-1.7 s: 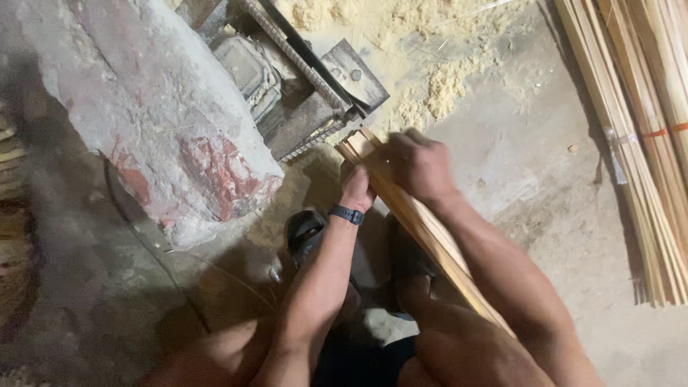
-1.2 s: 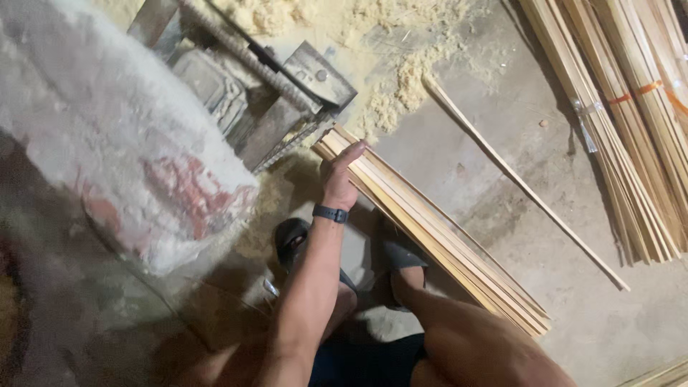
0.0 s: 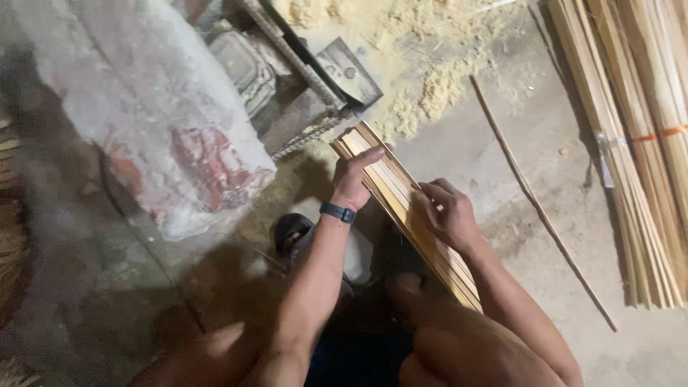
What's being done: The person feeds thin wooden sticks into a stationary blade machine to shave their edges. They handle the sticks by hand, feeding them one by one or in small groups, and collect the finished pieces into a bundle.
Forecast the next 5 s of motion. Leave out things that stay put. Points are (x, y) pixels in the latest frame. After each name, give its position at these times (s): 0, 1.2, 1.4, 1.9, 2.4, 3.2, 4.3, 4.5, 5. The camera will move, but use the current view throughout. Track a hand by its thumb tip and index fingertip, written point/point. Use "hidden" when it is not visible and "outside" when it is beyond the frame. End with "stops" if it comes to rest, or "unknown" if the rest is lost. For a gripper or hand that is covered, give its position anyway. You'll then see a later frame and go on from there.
thin curved wooden stick: hidden hidden (383, 141) (347, 102) (456, 163) stops
thin pale wooden stick: (435, 207) (476, 213) (476, 213) (476, 213) (476, 213) (476, 213) (476, 213) (476, 213) hidden
left hand: (377, 152)/(382, 145) (372, 151)/(378, 145) (367, 150)/(371, 145) (362, 149)/(371, 143) (377, 149)/(381, 144) (375, 151)/(383, 145) (375, 150)/(380, 141) (373, 150)/(375, 142) (378, 151)/(377, 145)
right hand: (419, 199)/(421, 185) (405, 174)/(402, 167) (410, 166)/(406, 154) (380, 144)/(376, 135) (399, 153)/(399, 148) (410, 164)/(405, 158) (407, 159)/(402, 155) (381, 138)/(381, 138) (406, 174)/(407, 159)

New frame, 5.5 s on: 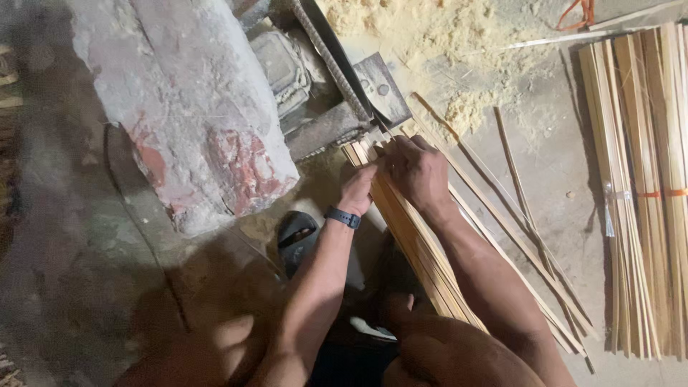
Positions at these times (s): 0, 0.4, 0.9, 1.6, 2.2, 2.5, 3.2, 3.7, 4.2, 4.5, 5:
right hand: (394, 151)/(395, 151) (413, 180)/(414, 173) (417, 171)/(416, 161) (425, 184)/(422, 179) (396, 156)/(397, 158) (417, 184)/(419, 175) (425, 183)/(428, 170) (391, 155)/(397, 155) (414, 193)/(415, 182) (418, 173)/(415, 171) (416, 179)/(412, 174)

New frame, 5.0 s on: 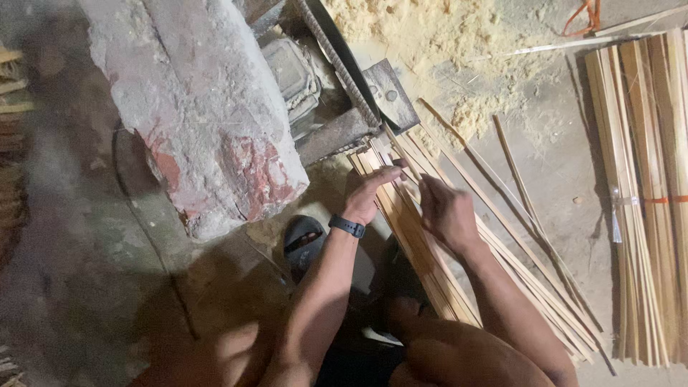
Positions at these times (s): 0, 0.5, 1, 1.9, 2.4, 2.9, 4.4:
left hand: (394, 173)/(403, 168) (395, 174)/(402, 171) (384, 169)/(395, 165) (387, 174)/(394, 169) (395, 175)/(399, 169) (387, 175)/(391, 170) (381, 172)/(383, 166)
right hand: (422, 184)/(418, 179) (435, 186)/(431, 181) (402, 155)/(401, 149) (418, 164)/(414, 162) (427, 194)/(425, 183) (421, 174)/(415, 169) (406, 155)/(406, 165)

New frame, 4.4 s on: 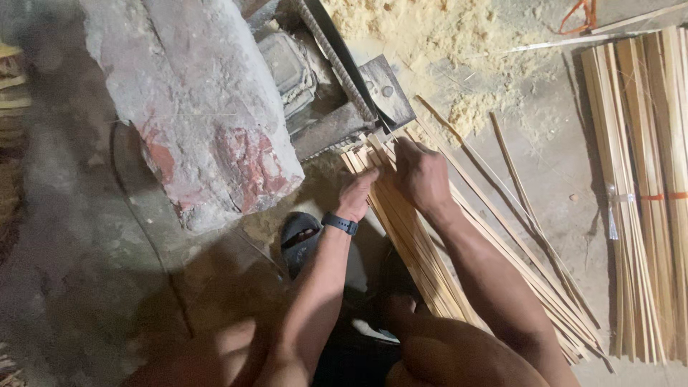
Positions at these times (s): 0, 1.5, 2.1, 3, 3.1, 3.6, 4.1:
right hand: (403, 152)/(403, 162) (404, 161)/(407, 164) (421, 183)/(417, 182) (427, 189)/(423, 184) (429, 187)/(426, 179) (398, 157)/(402, 162) (414, 161)/(410, 167)

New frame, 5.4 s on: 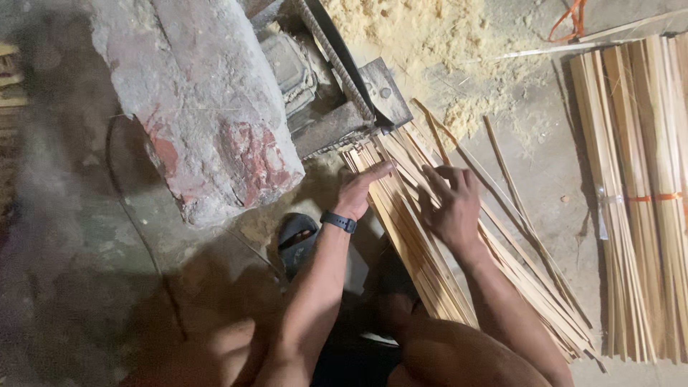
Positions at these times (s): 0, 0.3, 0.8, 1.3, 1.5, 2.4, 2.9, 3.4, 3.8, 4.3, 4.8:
right hand: (423, 183)/(423, 172) (411, 170)/(407, 167) (417, 191)/(418, 173) (421, 182)/(418, 176) (403, 162)/(403, 156) (390, 151)/(395, 160) (420, 190)/(417, 179) (401, 149)/(398, 155) (418, 198)/(419, 187) (418, 182)/(417, 175) (399, 154)/(400, 158)

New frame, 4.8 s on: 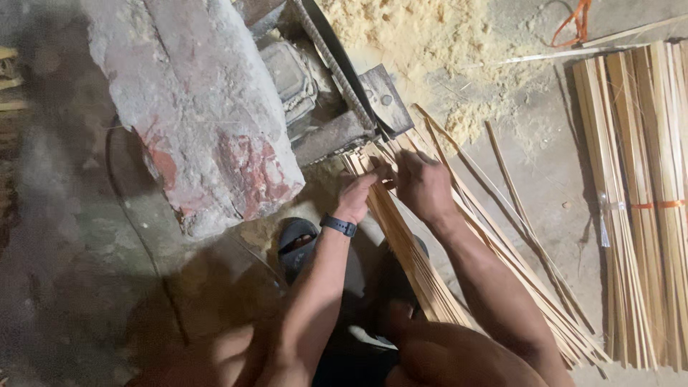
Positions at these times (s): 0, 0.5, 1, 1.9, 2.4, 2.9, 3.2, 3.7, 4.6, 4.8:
left hand: (380, 172)/(388, 168) (389, 180)/(379, 176) (388, 176)/(388, 173) (388, 174)/(391, 168) (382, 171)/(385, 170) (388, 176)/(387, 164) (386, 174)/(374, 167) (389, 176)/(392, 171) (394, 174)/(389, 171) (385, 170)/(375, 164)
right hand: (401, 160)/(401, 164) (408, 175)/(410, 173) (422, 202)/(424, 188) (418, 196)/(417, 190) (416, 166)/(409, 172) (410, 170)/(408, 169) (405, 169)/(406, 170) (425, 194)/(423, 185) (417, 201)/(412, 195) (422, 197)/(422, 192)

